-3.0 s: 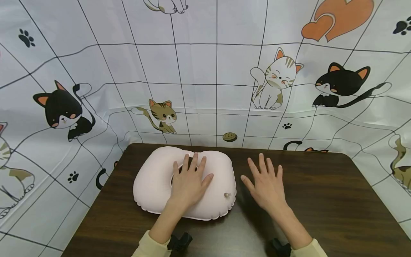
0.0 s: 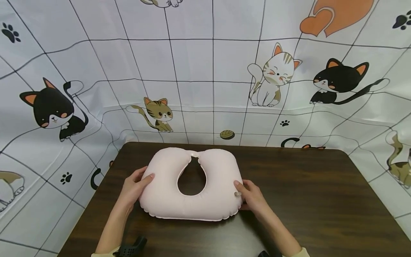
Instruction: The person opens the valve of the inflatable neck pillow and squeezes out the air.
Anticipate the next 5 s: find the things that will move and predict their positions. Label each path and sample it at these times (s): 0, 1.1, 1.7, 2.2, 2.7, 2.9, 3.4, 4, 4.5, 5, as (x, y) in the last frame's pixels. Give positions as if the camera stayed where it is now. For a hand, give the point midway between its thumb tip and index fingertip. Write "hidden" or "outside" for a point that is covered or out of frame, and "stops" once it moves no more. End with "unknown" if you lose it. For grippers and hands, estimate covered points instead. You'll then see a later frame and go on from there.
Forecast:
pink inflatable neck pillow: (191, 184) (214, 185) (222, 186) (224, 186) stops
left hand: (150, 171) (172, 172) (179, 172) (178, 171) (184, 169) (195, 173) (199, 178) unknown
right hand: (233, 181) (257, 182) (266, 184) (271, 182) (263, 188) (260, 194) (266, 191) (269, 191) (270, 190) (271, 187)

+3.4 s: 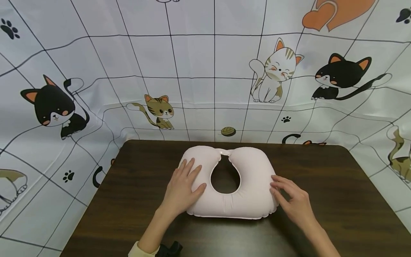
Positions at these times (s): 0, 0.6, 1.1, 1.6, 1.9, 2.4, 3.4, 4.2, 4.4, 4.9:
right hand: (268, 188) (271, 187) (272, 186) (273, 184) (273, 183) (277, 180) (249, 150) (242, 154) stops

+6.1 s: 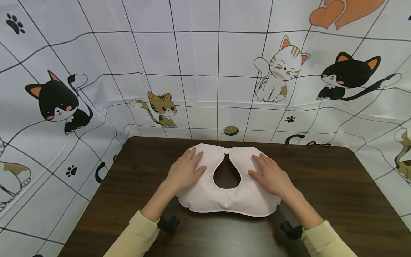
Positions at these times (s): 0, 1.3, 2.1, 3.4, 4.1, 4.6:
left hand: (201, 160) (199, 166) (199, 174) (199, 177) (202, 187) (202, 188)
right hand: (249, 164) (253, 166) (253, 175) (256, 177) (254, 187) (253, 189)

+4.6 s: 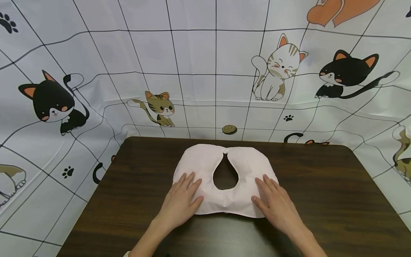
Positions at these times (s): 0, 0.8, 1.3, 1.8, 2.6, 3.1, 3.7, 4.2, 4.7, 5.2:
left hand: (200, 188) (206, 188) (207, 194) (206, 196) (215, 197) (217, 203) (216, 204) (215, 185) (210, 151) (214, 150)
right hand: (252, 188) (248, 188) (241, 195) (241, 197) (233, 197) (227, 206) (227, 208) (232, 191) (244, 155) (233, 154)

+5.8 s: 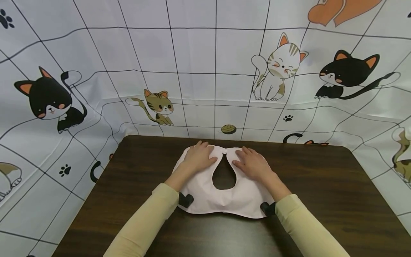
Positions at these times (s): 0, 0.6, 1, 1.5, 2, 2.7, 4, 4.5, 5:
left hand: (213, 152) (207, 145) (203, 149) (204, 157) (204, 160) (204, 162) (202, 167) (202, 170) (200, 175)
right hand: (232, 156) (238, 154) (243, 156) (240, 162) (239, 164) (244, 163) (243, 169) (248, 172) (244, 177)

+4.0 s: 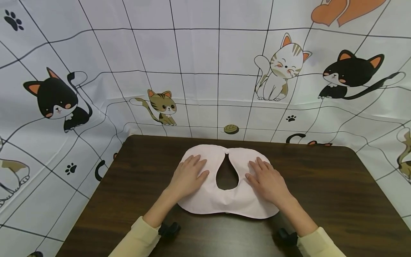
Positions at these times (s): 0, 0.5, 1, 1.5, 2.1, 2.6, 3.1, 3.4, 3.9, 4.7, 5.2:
left hand: (205, 166) (204, 170) (203, 174) (203, 175) (205, 177) (206, 183) (206, 187) (206, 189) (205, 191) (201, 194) (201, 194)
right hand: (246, 169) (250, 172) (247, 176) (245, 178) (246, 180) (243, 184) (242, 187) (242, 189) (246, 192) (251, 198) (250, 199)

